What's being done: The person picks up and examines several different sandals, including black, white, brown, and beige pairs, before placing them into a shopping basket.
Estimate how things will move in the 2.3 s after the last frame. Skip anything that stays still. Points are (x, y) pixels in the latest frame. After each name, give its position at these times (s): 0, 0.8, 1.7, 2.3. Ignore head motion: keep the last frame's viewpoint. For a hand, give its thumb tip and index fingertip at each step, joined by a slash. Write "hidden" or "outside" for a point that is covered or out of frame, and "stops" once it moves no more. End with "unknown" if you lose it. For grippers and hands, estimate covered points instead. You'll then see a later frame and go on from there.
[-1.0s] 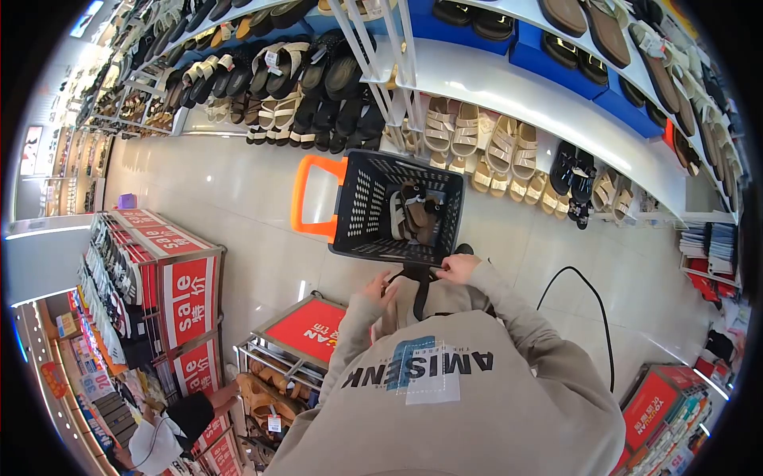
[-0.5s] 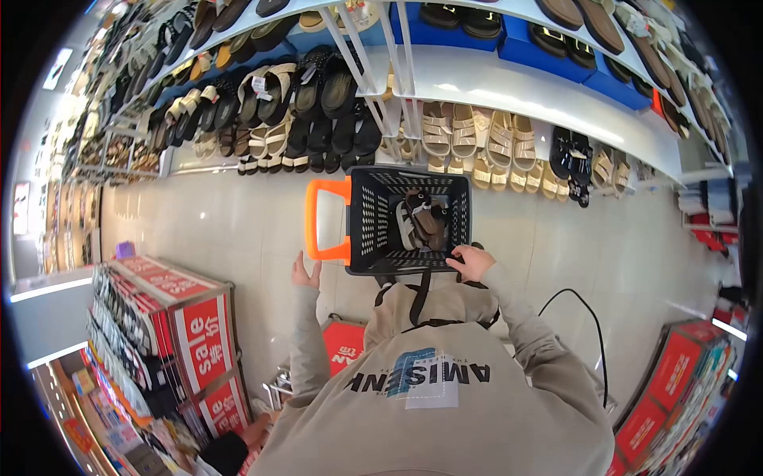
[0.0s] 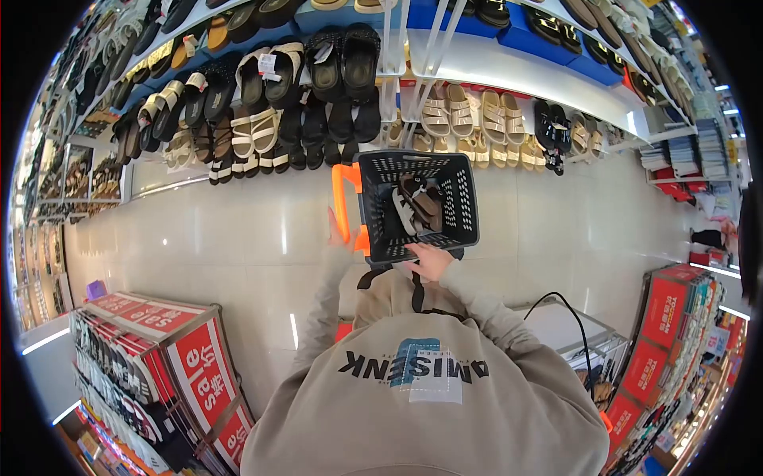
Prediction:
black shopping basket with orange handle: (416, 206) (444, 210) (522, 271) (542, 298)
left hand: (361, 231)/(335, 211) (390, 230)/(376, 201) (474, 256)/(463, 228) (505, 301)/(504, 279)
right hand: (409, 266)/(412, 247) (385, 246)/(392, 239) (473, 301)/(476, 300) (499, 337)/(502, 339)

